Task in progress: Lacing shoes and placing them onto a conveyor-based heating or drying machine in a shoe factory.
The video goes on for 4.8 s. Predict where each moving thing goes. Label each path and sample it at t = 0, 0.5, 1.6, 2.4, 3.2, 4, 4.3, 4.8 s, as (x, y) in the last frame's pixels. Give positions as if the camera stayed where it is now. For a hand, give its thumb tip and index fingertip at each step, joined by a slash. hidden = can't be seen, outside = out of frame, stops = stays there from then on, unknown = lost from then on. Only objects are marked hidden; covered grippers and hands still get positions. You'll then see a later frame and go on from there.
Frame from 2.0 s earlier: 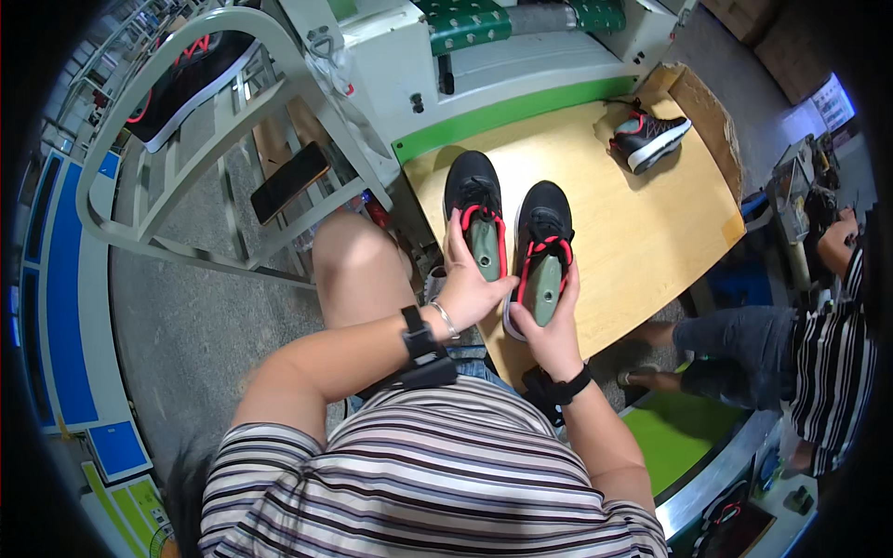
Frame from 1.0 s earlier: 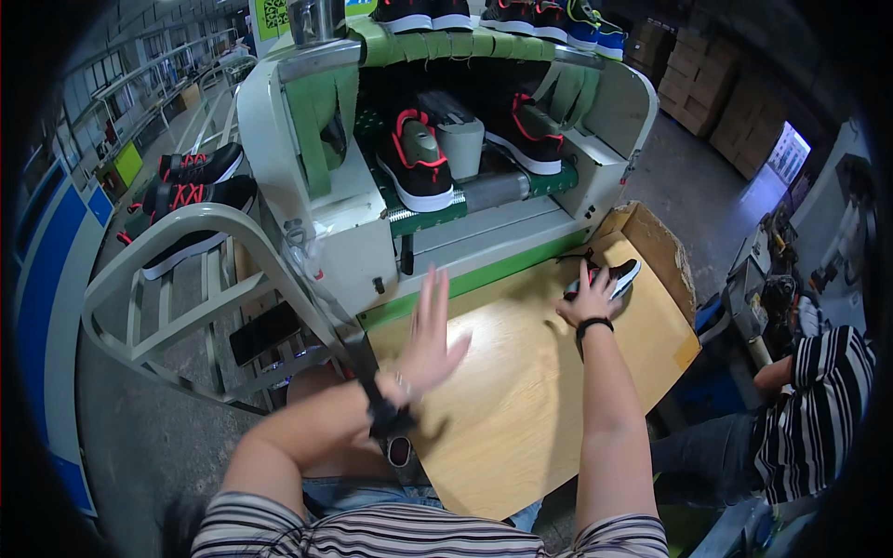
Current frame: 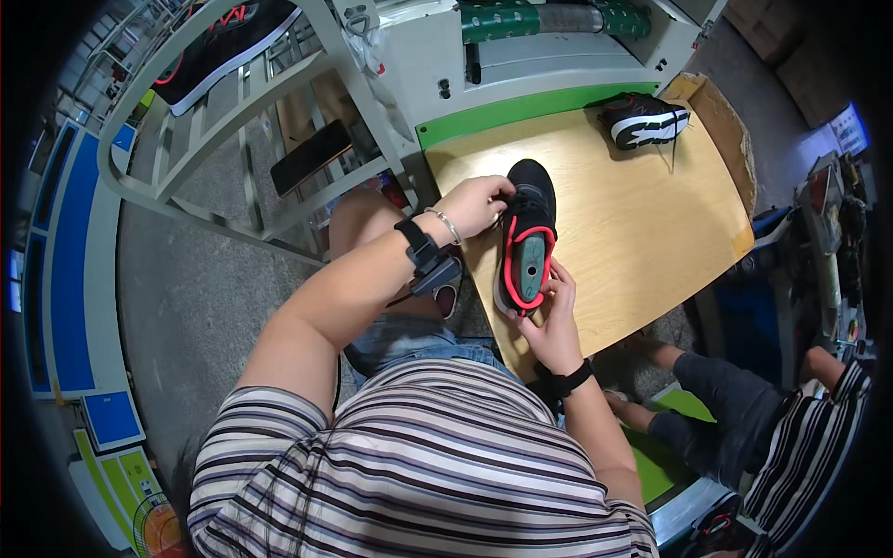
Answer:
black sneaker with red trim: (527, 234) (526, 240) (521, 234) (526, 238) (551, 220) stops
black sneaker with red trim: (645, 121) (645, 121) (652, 122) (569, 304) (591, 306) stops
left hand: (502, 204)/(511, 193) (525, 216)/(533, 208) (538, 262)/(544, 227) (552, 243)/(552, 189) (586, 288)/(583, 281) (602, 277)/(617, 270) (598, 278)/(602, 266) (611, 293)/(610, 292)
right hand: (514, 312)/(540, 285) (509, 311)/(540, 285) (606, 150)/(627, 118) (604, 285)/(574, 259) (641, 296)/(633, 296) (620, 266)/(615, 257) (608, 287)/(616, 293) (613, 301)/(617, 301)

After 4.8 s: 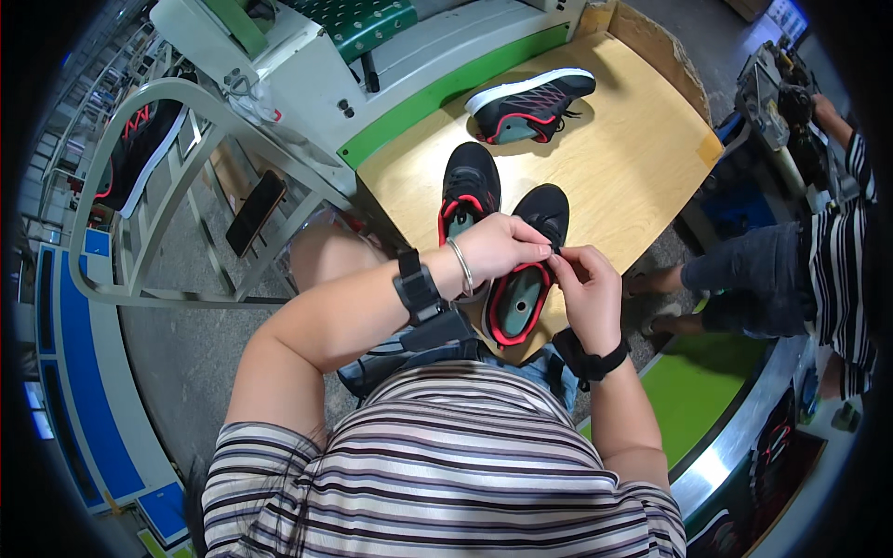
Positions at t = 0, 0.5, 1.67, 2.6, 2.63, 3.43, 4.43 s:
black sneaker with red trim: (527, 265) (529, 266) (510, 189) outside outside outside hidden
black sneaker with red trim: (529, 106) (529, 106) (529, 106) (529, 106) (529, 106) (451, 183) (434, 219)
black sneaker with red trim: hidden hidden (561, 124) (580, 139) (588, 142) (604, 167) (509, 203)
left hand: (551, 251)/(552, 250) (533, 277)/(536, 221) (417, 76)/(360, 48) (460, 231)/(424, 180) (463, 220)/(427, 169) (466, 209)/(440, 178) (430, 200)/(403, 184)
right hand: (557, 258)/(562, 256) (561, 307)/(564, 315) (564, 219)/(574, 180) (535, 191)/(579, 146) (546, 187)/(594, 149) (596, 178)/(628, 166) (557, 210)/(545, 175)

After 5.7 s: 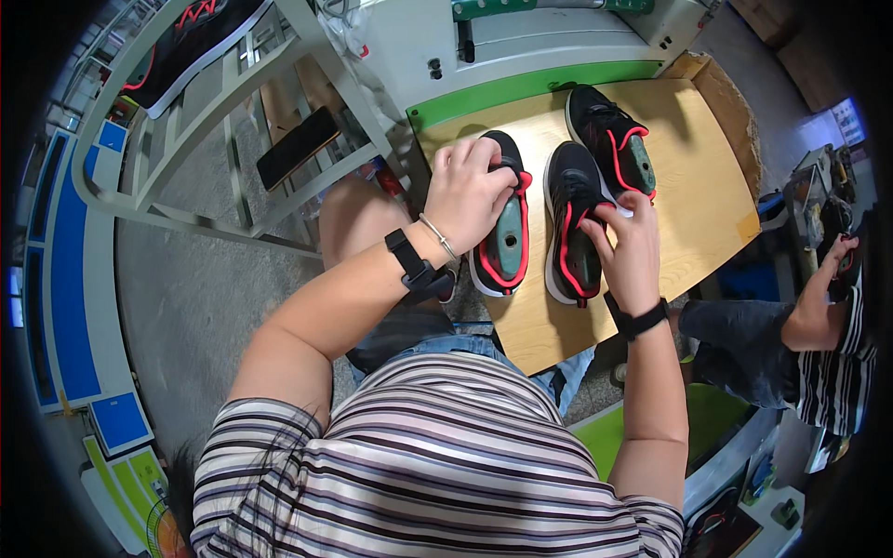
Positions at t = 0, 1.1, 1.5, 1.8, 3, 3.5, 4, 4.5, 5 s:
black sneaker with red trim: (498, 216) outside outside outside stops
black sneaker with red trim: (573, 223) outside outside stops
black sneaker with red trim: (611, 142) (611, 142) (611, 142) (585, 188) (538, 243) (533, 242) (516, 219) (468, 190) (470, 178)
black sneaker with red trim: hidden hidden hidden hidden (659, 154) (661, 155) (614, 204) (527, 211) (524, 210)
left hand: (504, 194)/(510, 182) outside outside (584, 132)/(564, 79) (537, 229)/(537, 194) (561, 266)/(553, 220) (528, 216)/(529, 191) (485, 209)/(480, 144) (481, 217)/(463, 156)
right hand: (589, 227)/(602, 213) (675, 5)/outside (613, 112)/(632, 81) (578, 224)/(612, 197) (526, 301)/(563, 256) (609, 137)/(630, 137) (593, 271)/(640, 228) (547, 243)/(572, 206) (551, 206)/(551, 195)

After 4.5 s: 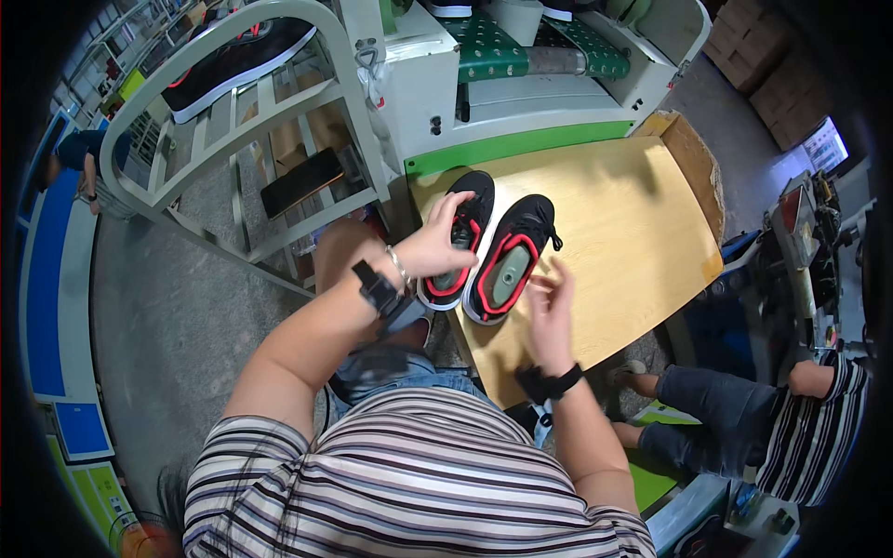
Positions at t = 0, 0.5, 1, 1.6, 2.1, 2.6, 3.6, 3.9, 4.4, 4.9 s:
black sneaker with red trim: (509, 258) (507, 256) (520, 257) (512, 253) (522, 236) (526, 236) (518, 239) (520, 242) (526, 242) (532, 19)
black sneaker with red trim: hidden hidden hidden (742, 287) (742, 287) (656, 175) (545, 305) (546, 305) (551, 302) (580, 294)
left hand: (472, 255)/(471, 196) (468, 262)/(455, 206) (503, 269)/(496, 211) (514, 259)/(528, 221) (515, 283)/(534, 247) (516, 286)/(535, 253) (516, 279)/(536, 240) (518, 279)/(539, 239) (523, 280)/(519, 211) (543, 43)/outside
right hand: (526, 287)/(549, 254) (532, 253)/(531, 243) (542, 255)/(550, 239) (501, 302)/(506, 288) (562, 211)/(565, 195) (627, 197)/(660, 177) (571, 329)/(573, 319) (576, 291)/(581, 290) (515, 347)/(577, 306) (590, 328)/(613, 309)

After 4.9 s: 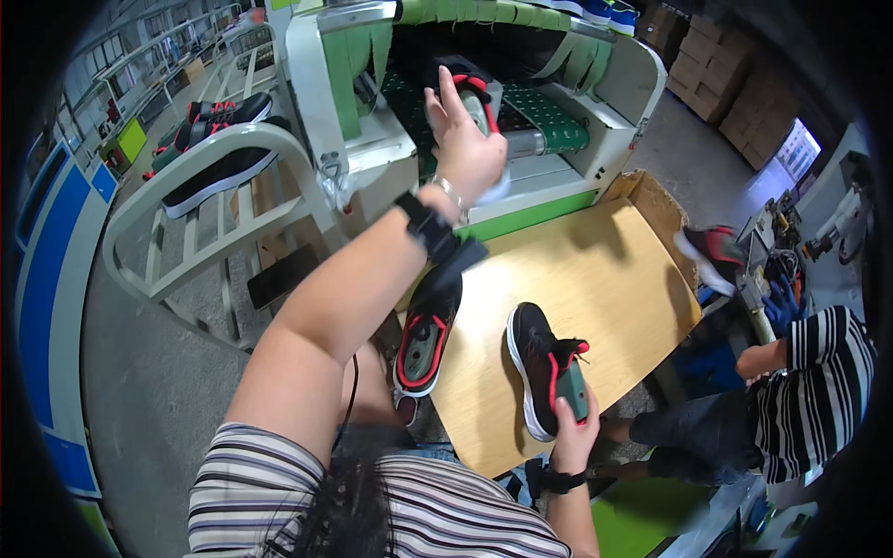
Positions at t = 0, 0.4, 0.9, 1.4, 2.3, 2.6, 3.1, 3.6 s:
black sneaker with red trim: (427, 328) (427, 328) (427, 320) (446, 339) (462, 352) (459, 349) (462, 348) (464, 343)
black sneaker with red trim: (474, 119) (430, 111) (430, 111) (430, 111) (430, 111) (430, 111) (430, 111) hidden
black sneaker with red trim: (547, 370) (579, 117) (525, 102) (525, 102) (525, 102) (525, 102) (525, 102) hidden
black sneaker with red trim: (712, 258) (712, 258) (577, 231) (526, 349) (522, 354) (510, 355) (509, 357) (531, 349)
left hand: (489, 137)/(434, 80) (472, 277)/(443, 199) (436, 356)/(412, 308) (463, 372)/(434, 317) (445, 382)/(437, 345) (450, 379)/(445, 339) (449, 377)/(441, 336) (473, 368)/(447, 309)
right hand: (559, 400)/(581, 380) (596, 134)/(614, 120) (551, 250)/(595, 240) (522, 398)/(568, 364) (547, 362)/(544, 353) (534, 374)/(533, 360) (517, 363)/(527, 345) (523, 383)/(562, 354)

